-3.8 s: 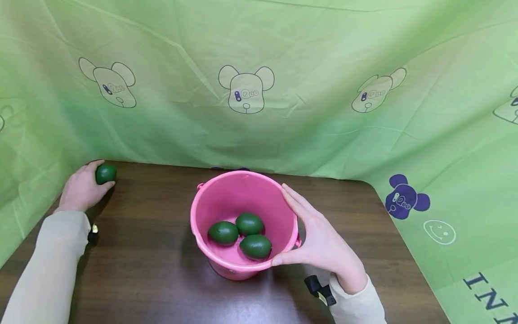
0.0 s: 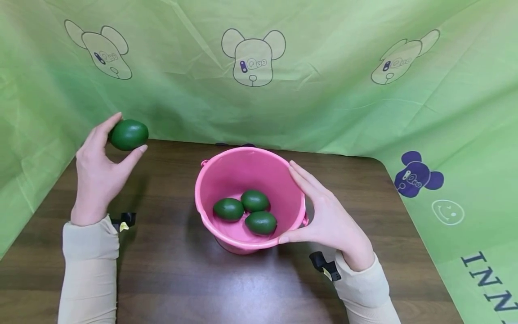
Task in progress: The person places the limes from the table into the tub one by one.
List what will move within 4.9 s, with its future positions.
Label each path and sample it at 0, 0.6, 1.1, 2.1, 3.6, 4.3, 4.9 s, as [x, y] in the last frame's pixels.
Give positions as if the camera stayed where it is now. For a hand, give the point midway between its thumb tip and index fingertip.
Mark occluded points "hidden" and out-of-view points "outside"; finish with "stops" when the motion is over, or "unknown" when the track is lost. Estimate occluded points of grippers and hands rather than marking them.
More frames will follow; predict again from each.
green lime: [129, 135] [136, 137] [139, 142] [153, 151] [188, 169] [204, 173] [220, 183]
left hand: [147, 131] [155, 135] [158, 139] [172, 148] [207, 170] [223, 175] [240, 186]

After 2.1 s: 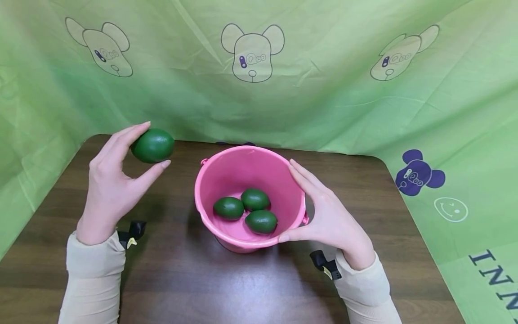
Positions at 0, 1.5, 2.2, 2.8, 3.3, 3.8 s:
green lime: [153, 146] [188, 164] [204, 168] [220, 177] [229, 185] hidden
left hand: [172, 144] [207, 165] [224, 170] [241, 181] [249, 190] unknown

